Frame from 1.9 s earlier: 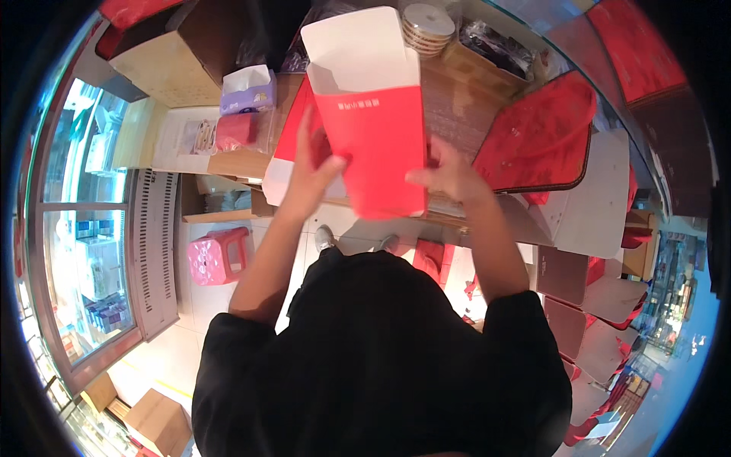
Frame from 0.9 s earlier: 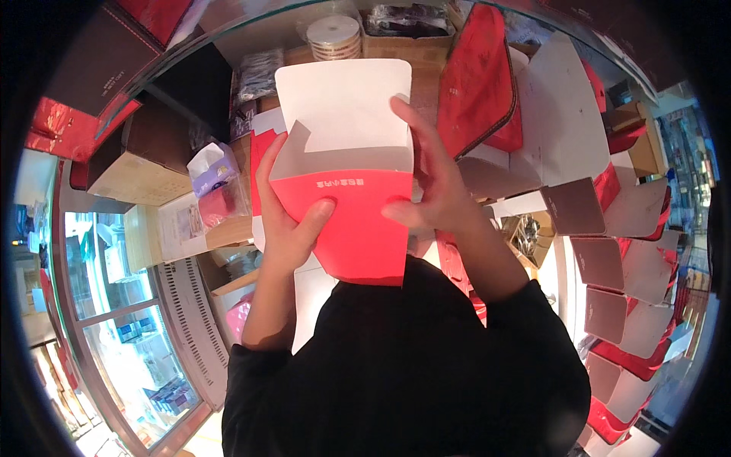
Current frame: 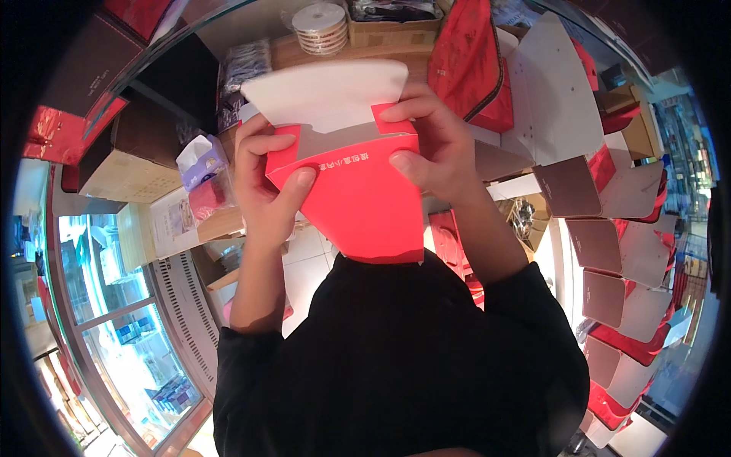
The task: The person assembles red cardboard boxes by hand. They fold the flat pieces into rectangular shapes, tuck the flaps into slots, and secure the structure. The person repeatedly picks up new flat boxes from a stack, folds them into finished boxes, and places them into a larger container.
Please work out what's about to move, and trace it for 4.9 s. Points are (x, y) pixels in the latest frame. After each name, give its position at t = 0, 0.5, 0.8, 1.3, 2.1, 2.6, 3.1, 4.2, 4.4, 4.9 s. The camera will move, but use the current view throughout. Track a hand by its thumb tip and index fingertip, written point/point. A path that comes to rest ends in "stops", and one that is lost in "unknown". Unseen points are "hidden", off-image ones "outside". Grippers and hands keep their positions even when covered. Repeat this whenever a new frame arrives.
red cardboard box: (352, 185) (357, 168) (359, 164) (352, 171) (339, 177) (341, 189) (341, 197) (345, 202) (342, 195) (344, 177)
left hand: (312, 169)/(278, 132) (335, 165)/(315, 136) (346, 163)/(313, 104) (346, 156)/(315, 96) (322, 138)/(307, 117) (337, 151)/(319, 121) (341, 155)/(328, 126) (350, 160)/(335, 128) (344, 153)/(329, 122) (315, 130)/(307, 109)
right hand: (387, 160)/(384, 109) (389, 164)/(378, 126) (386, 160)/(379, 118) (384, 164)/(364, 119) (365, 123)/(351, 79) (367, 134)/(349, 96) (369, 144)/(347, 107) (362, 170)/(355, 109) (367, 165)/(362, 100) (384, 88)/(353, 61)

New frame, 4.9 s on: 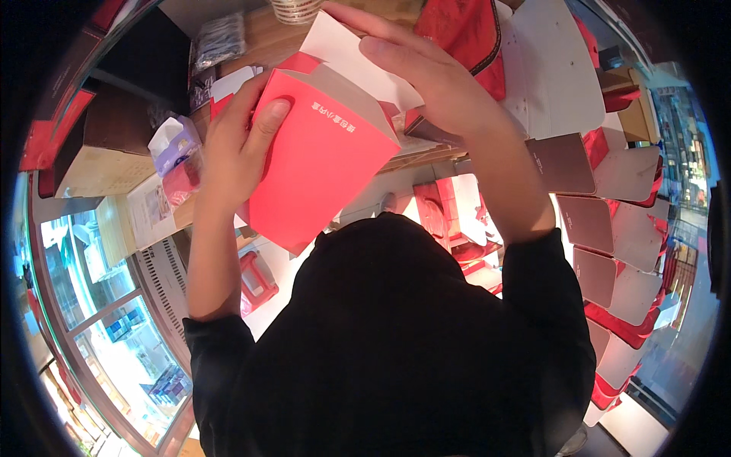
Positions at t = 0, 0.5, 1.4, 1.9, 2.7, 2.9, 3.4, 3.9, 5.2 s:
red cardboard box: (316, 151) (308, 152) (305, 153) (308, 168) (306, 140) (313, 151) (310, 144) (313, 147) (305, 137)
left hand: (283, 100)/(276, 78) (275, 96)/(275, 79) (278, 98)/(276, 80) (301, 116)/(289, 86) (276, 97)/(261, 66) (283, 101)/(280, 67) (263, 106)/(265, 86) (302, 98)/(296, 54) (277, 145)/(212, 87)
right hand: (361, 48)/(326, 20) (326, 87)/(299, 38) (326, 103)/(297, 59) (339, 104)/(320, 74) (341, 116)/(318, 75) (339, 113)/(316, 77) (336, 111)/(326, 84) (344, 119)/(331, 67) (335, 169)/(344, 50)

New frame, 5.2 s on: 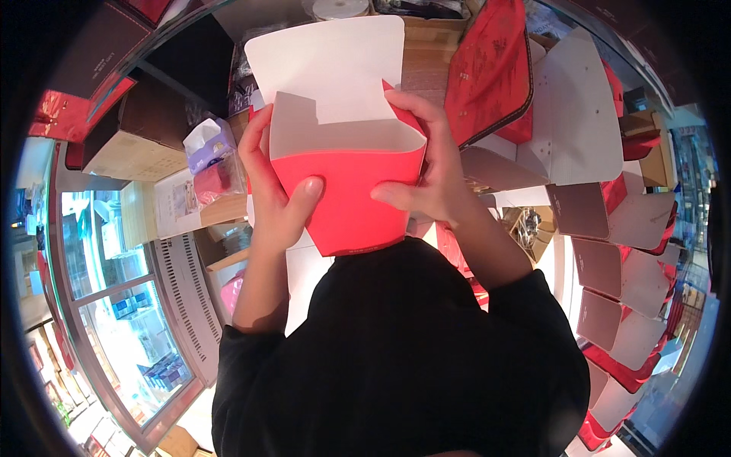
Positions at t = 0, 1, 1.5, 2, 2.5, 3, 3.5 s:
red cardboard box: (347, 171) (367, 193) (369, 192) (367, 196) (367, 202) (374, 196) (377, 205)
left hand: (322, 176)/(261, 106) (327, 174)/(314, 142) (322, 169)/(313, 137) (314, 176)/(316, 150) (310, 179)/(314, 153) (330, 181)/(293, 126) (349, 194)/(323, 164)
right hand: (371, 203)/(390, 93) (389, 165)/(397, 140) (399, 160)/(402, 148) (392, 166)/(400, 152) (394, 169)/(405, 163) (399, 172)/(421, 103) (406, 194)/(412, 156)

